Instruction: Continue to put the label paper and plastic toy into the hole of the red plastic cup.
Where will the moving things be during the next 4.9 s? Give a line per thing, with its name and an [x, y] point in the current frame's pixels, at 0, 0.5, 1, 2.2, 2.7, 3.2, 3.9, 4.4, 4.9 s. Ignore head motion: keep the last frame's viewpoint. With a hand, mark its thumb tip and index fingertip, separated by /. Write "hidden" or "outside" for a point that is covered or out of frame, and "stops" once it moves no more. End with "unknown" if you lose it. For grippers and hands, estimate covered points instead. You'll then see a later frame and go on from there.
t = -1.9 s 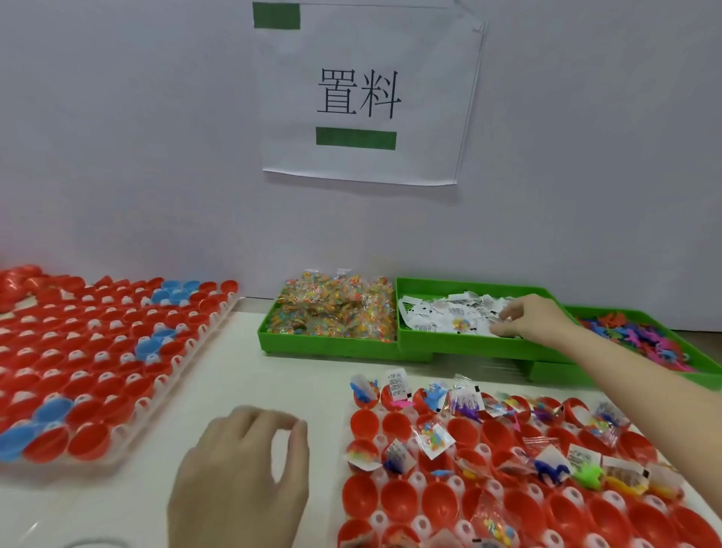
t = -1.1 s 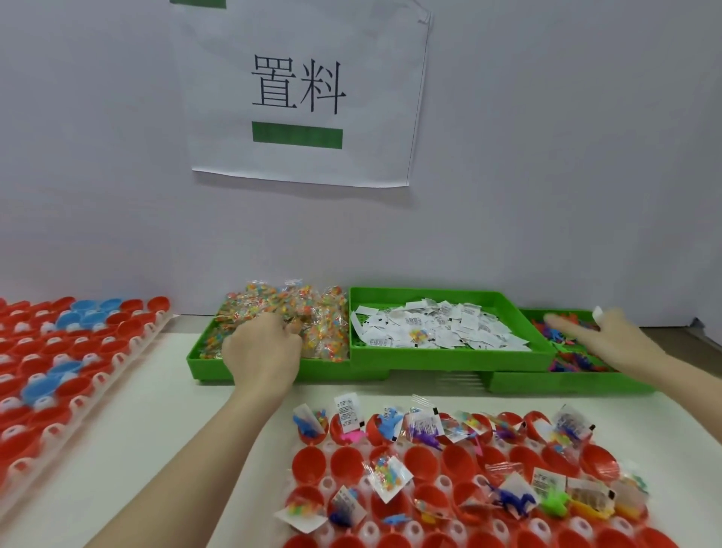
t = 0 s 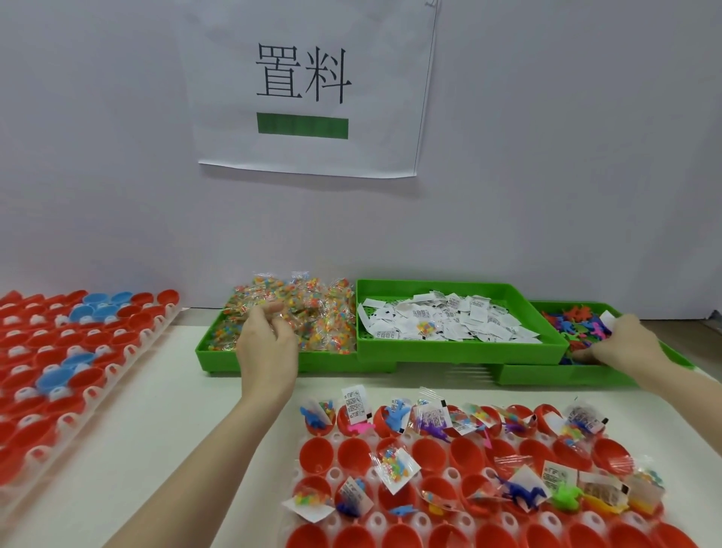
white paper label: [608, 320] [609, 324] [603, 330] [665, 277] outside hidden hidden outside outside
blue plastic toy: hidden hidden hidden [545, 331] [624, 370] hidden hidden outside outside
clear packet of colorful candy: [282, 310] [292, 309] [296, 309] [499, 354] [653, 417] hidden hidden outside hidden
left hand: [274, 314]/[284, 299] [283, 315]/[298, 304] [285, 314]/[302, 305] [509, 310]/[533, 324] [630, 372]/outside unknown
right hand: [569, 358]/[604, 342] [568, 362]/[595, 356] [573, 348]/[607, 344] [557, 314]/[627, 296] [692, 325]/outside unknown

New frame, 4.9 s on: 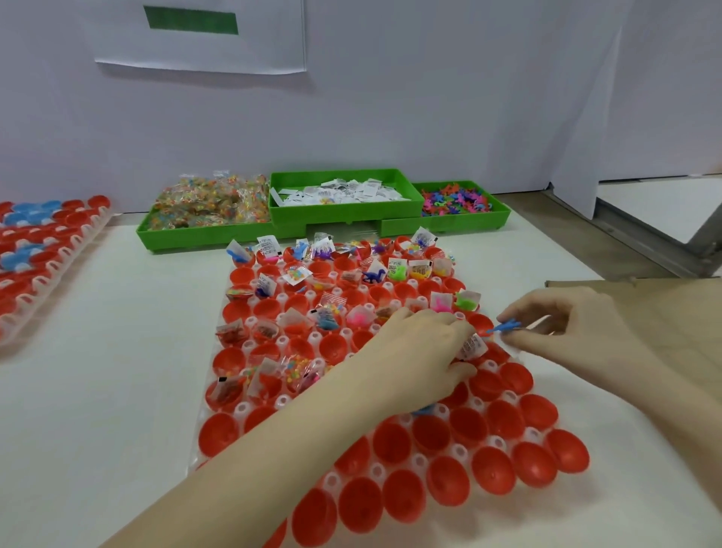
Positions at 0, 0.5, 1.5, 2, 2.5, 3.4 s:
white paper label: [507, 333] [508, 335] [356, 378] hidden hidden [198, 466]
blue plastic toy: [507, 327] [511, 307] [357, 355] [200, 443] [203, 477] hidden
left hand: [477, 356]/[473, 321] [472, 344]/[467, 321] [172, 419]/[207, 373] unknown
right hand: [497, 336]/[494, 326] [500, 320]/[502, 306] [348, 375]/[328, 344] [219, 427]/[149, 462] [212, 454]/[160, 436] [185, 473]/[179, 474]

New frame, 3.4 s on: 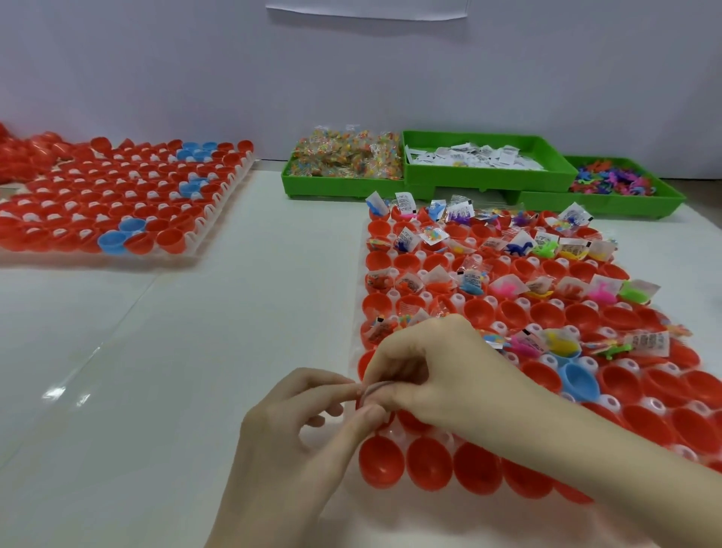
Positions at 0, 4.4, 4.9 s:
white paper label: [376, 391] [367, 407] [364, 412]
left hand: [395, 424]/[391, 391] [392, 385]/[412, 443] unknown
right hand: [357, 395]/[353, 394] [669, 345]/[646, 340] [720, 344]/[664, 312]

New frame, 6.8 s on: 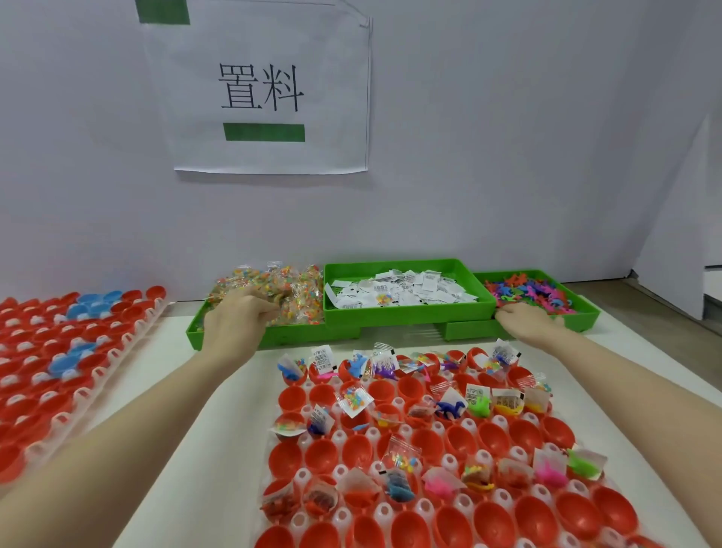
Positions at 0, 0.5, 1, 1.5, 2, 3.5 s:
clear packet of colorful candy: [274, 298] [277, 304] [284, 329] [276, 315] [280, 313] [380, 472]
white paper label: hidden hidden hidden [443, 286] [450, 278] [375, 428]
left hand: [271, 302]/[275, 302] [269, 286]/[275, 290] [273, 308]/[283, 309] [264, 292]/[276, 292] [272, 292]/[282, 291] [369, 442]/[393, 405]
right hand: [495, 307]/[497, 313] [497, 317]/[509, 313] [503, 295]/[492, 300] [429, 289]/[458, 302] [437, 276]/[451, 277] [365, 453]/[343, 393]

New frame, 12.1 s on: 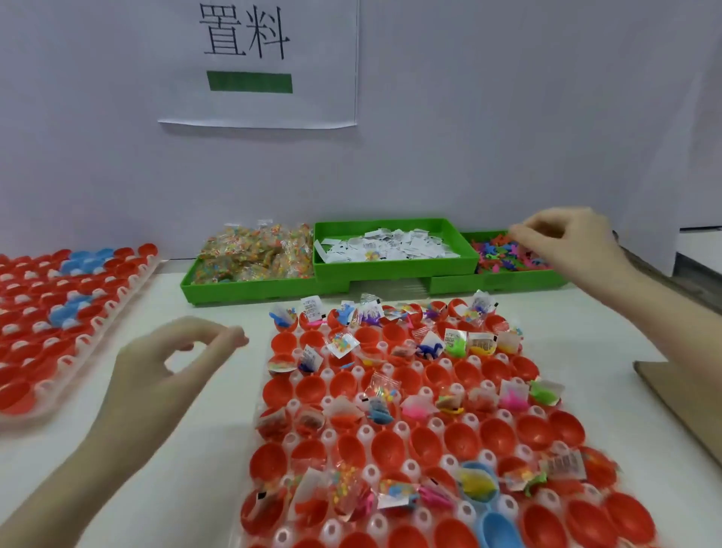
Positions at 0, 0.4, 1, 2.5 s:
clear packet of colorful candy: hidden [260, 269] [253, 261] [268, 251]

